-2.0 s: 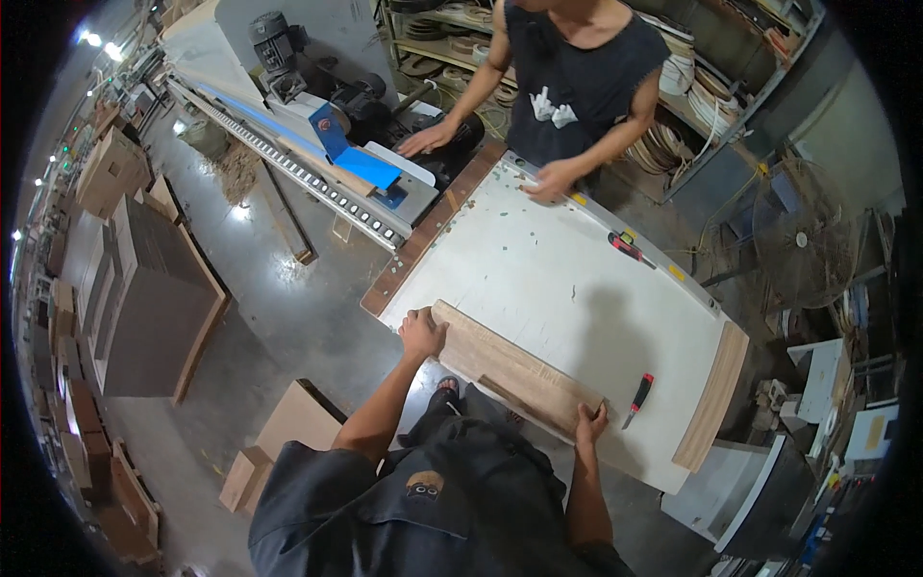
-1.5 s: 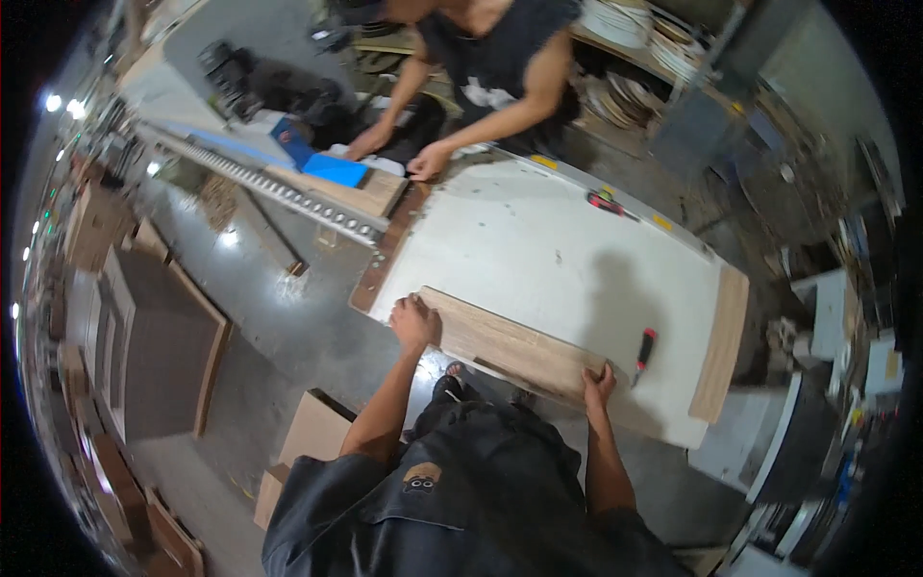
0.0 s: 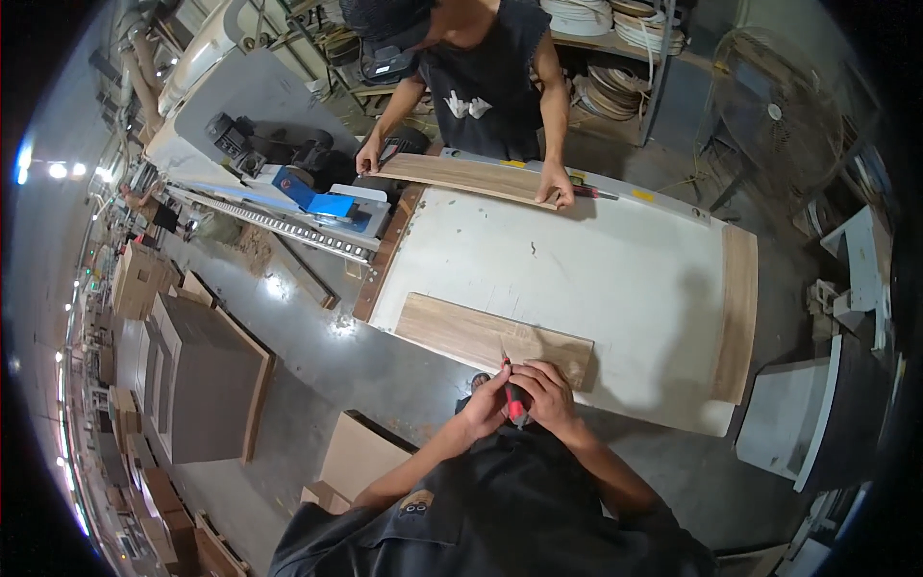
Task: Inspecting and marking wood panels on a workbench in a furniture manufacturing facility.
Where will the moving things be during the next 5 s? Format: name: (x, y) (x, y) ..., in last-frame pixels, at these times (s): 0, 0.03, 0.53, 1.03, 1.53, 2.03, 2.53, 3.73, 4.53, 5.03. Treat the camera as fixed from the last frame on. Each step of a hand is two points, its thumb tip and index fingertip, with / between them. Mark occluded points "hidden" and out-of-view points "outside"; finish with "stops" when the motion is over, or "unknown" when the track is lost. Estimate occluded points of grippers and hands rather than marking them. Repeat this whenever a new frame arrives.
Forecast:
red and black utility knife: (513, 398) (515, 397) (479, 361) (455, 371) (418, 341) (378, 327) (389, 286) (388, 288) (388, 276) (387, 276)
left hand: (501, 363)/(517, 376) (503, 363)/(518, 376) (482, 354)/(486, 358) (467, 365)/(469, 379) (429, 341)/(429, 348) (392, 327)/(393, 330) (396, 298)/(390, 292) (385, 245)/(387, 255) (381, 269)/(391, 273) (384, 284)/(388, 286)
right hand: (520, 387)/(515, 374) (523, 389)/(518, 374) (567, 401)/(575, 385) (548, 394)/(553, 377) (500, 383)/(507, 364) (491, 388)/(496, 370) (485, 394)/(493, 381) (483, 408)/(498, 395) (489, 408)/(504, 394) (482, 405)/(498, 393)

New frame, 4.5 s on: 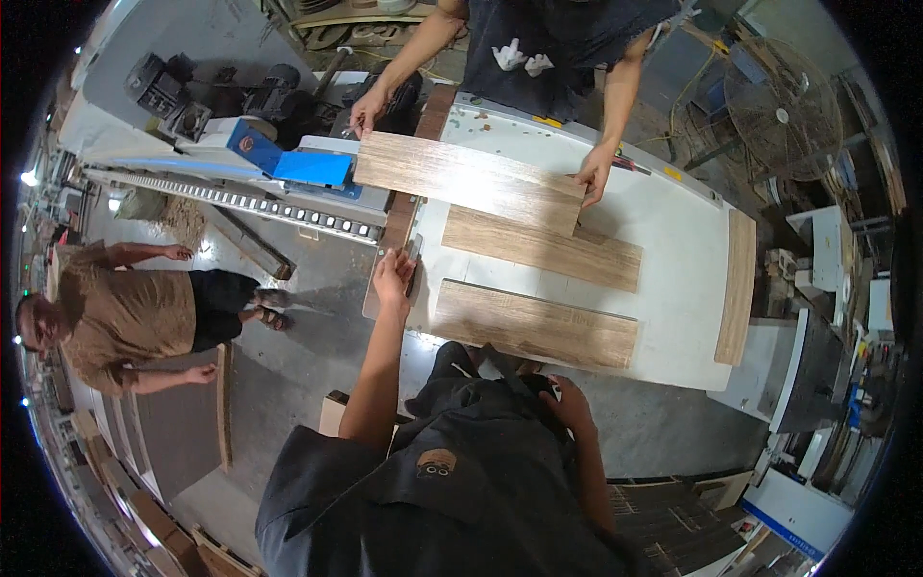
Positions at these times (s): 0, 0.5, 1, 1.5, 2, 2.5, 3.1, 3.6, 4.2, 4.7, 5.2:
left hand: (390, 249)/(400, 251) (397, 268)/(401, 270) (422, 286)/(421, 285) (437, 303)/(427, 299) (441, 310)/(402, 304) (465, 338)/(427, 322) (525, 340)/(510, 312) (493, 328)/(476, 311) (473, 283)/(454, 266) (547, 331)/(545, 317) (509, 330)/(498, 319)
right hand: (542, 394)/(551, 376) (536, 392)/(545, 375) (563, 381)/(571, 366) (594, 365)/(600, 357) (614, 352)/(629, 343) (618, 346)/(622, 338) (614, 355)/(618, 348) (607, 349)/(625, 338) (604, 340)/(624, 330) (608, 331)/(626, 319) (614, 314)/(627, 305)

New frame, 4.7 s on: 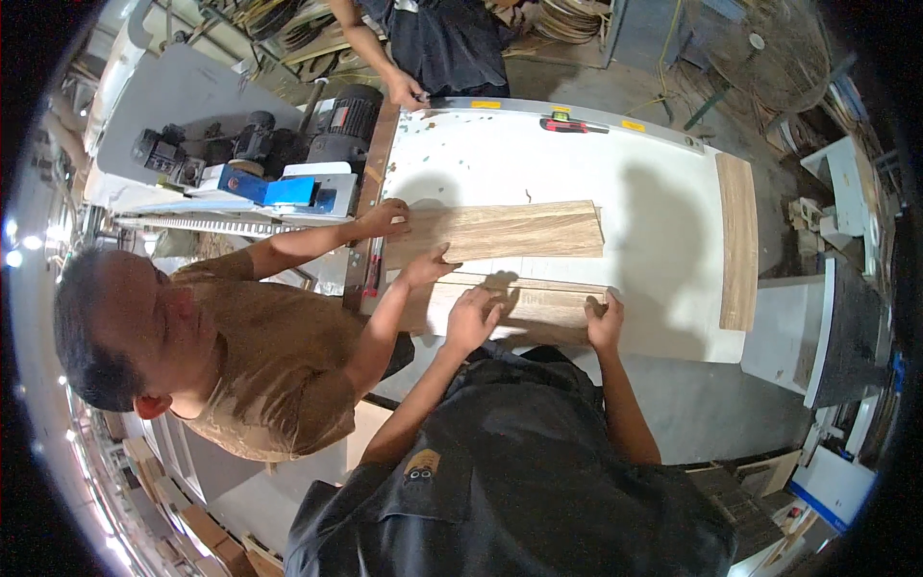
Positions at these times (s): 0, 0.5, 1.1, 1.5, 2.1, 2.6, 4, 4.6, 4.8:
red and black utility knife: (374, 268) (374, 268) (374, 268) (374, 268) (374, 268) (374, 268) (377, 260) (497, 331) (529, 328)
oak-grain wood panel: (508, 228) (508, 228) (498, 232) (537, 241) (585, 301) (564, 315) (699, 340) (614, 339) (614, 340)
left hand: (498, 306)/(495, 293) (466, 310)/(456, 300) (425, 241)/(399, 241) (454, 245)/(425, 239) (467, 276)/(472, 294) (441, 282)/(448, 300) (382, 272)/(375, 268) (496, 337)/(499, 313) (518, 343)/(526, 313)
right hand: (587, 304)/(607, 290) (589, 286)/(606, 275) (576, 237)/(602, 229) (639, 234)/(633, 239) (712, 308)/(687, 298) (701, 313)/(679, 301) (696, 348)/(721, 331) (612, 351)/(654, 349) (607, 351)/(651, 350)

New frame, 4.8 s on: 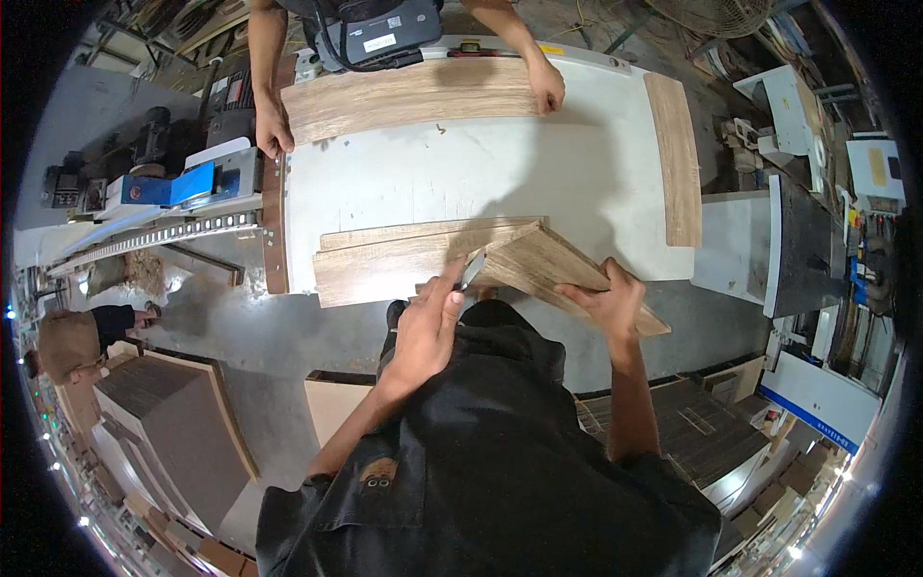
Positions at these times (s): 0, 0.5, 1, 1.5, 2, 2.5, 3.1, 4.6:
red and black utility knife: (466, 278) (456, 291) (445, 298) (439, 291) (430, 286) (303, 242) (294, 252) (294, 252)
oak-grain wood panel: (562, 273) (559, 278) (559, 280) (560, 276) (536, 277) (553, 246) (585, 243) (452, 247)
stack of oak-grain wood panels: (421, 263) (421, 263) (421, 263) (421, 263) (421, 263) (421, 263) (421, 263) (444, 264)
left hand: (457, 294)/(459, 259) (454, 303)/(458, 281) (448, 307)/(454, 280) (448, 300)/(450, 268) (434, 286)/(434, 263) (315, 239)/(301, 228) (437, 229)/(412, 201) (380, 279)/(363, 277)
right hand: (556, 285)/(603, 277) (558, 288)/(602, 282) (557, 293)/(601, 279) (555, 287)/(601, 276) (550, 303)/(590, 279) (545, 256)/(586, 240) (677, 248)/(656, 224) (544, 208)/(551, 194)

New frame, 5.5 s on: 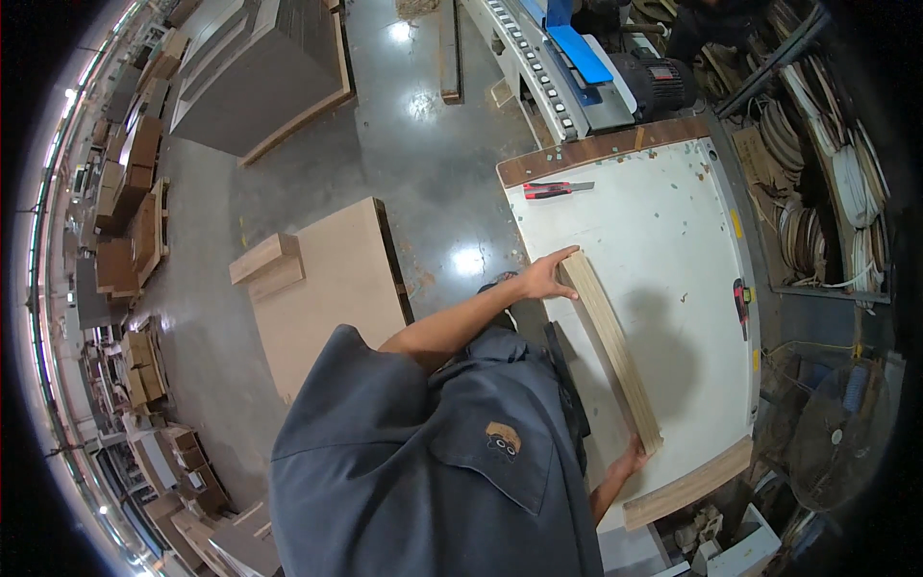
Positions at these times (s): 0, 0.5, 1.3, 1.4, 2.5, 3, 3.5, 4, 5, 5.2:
oak-grain wood panel: (617, 348) (622, 350) (627, 358) (627, 362) (534, 387) (393, 349) (294, 354) (218, 325) (220, 308) (246, 299)
stack of oak-grain wood panels: (611, 351) (617, 353) (620, 360) (620, 362) (534, 385) (395, 347) (297, 352) (222, 324) (224, 308) (248, 300)
left hand: (576, 299)/(577, 248) (586, 299)/(588, 249) (574, 306)/(601, 278) (567, 293)/(589, 271) (470, 322)/(465, 307) (327, 355)/(329, 349) (273, 393)/(279, 392) (216, 373)/(222, 374) (214, 322)/(219, 325) (235, 310)/(239, 312)
right hand: (636, 436)/(655, 433) (640, 441)/(649, 436) (627, 429)/(663, 418) (627, 431)/(656, 419) (619, 454)/(618, 441) (523, 321)/(530, 322) (346, 267)/(362, 266) (258, 242)/(266, 247) (253, 285)/(263, 282) (282, 282)/(291, 280)

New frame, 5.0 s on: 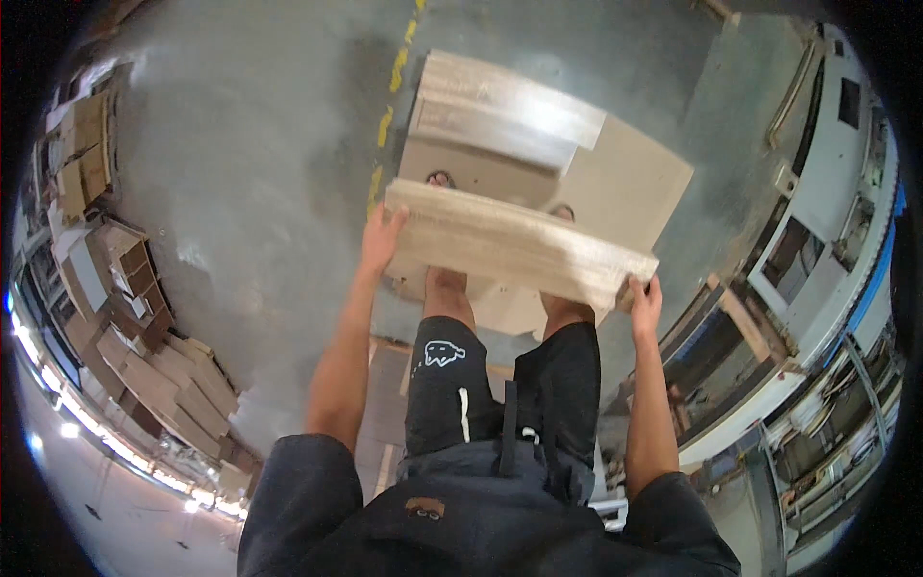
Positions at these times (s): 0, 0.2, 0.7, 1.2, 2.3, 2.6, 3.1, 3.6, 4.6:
oak-grain wood panel: (519, 248) (504, 187) (502, 145) (505, 150) (513, 146) stops
stack of oak-grain wood panels: (519, 245) (504, 185) (502, 146) (505, 152) (513, 148) stops
left hand: (408, 208)/(391, 198) (424, 162)/(415, 158) (435, 117)/(425, 112) (428, 118)/(436, 121) (421, 113)/(415, 114) (420, 111)/(416, 115) (384, 127)/(374, 122) (331, 228)/(336, 228) (537, 253)/(542, 242)
right hand: (636, 275)/(639, 268) (601, 222)/(605, 220) (579, 165)/(585, 165) (579, 170)/(564, 171) (574, 157)/(576, 163) (573, 157)/(574, 163) (576, 178)/(594, 184) (547, 312)/(550, 312) outside

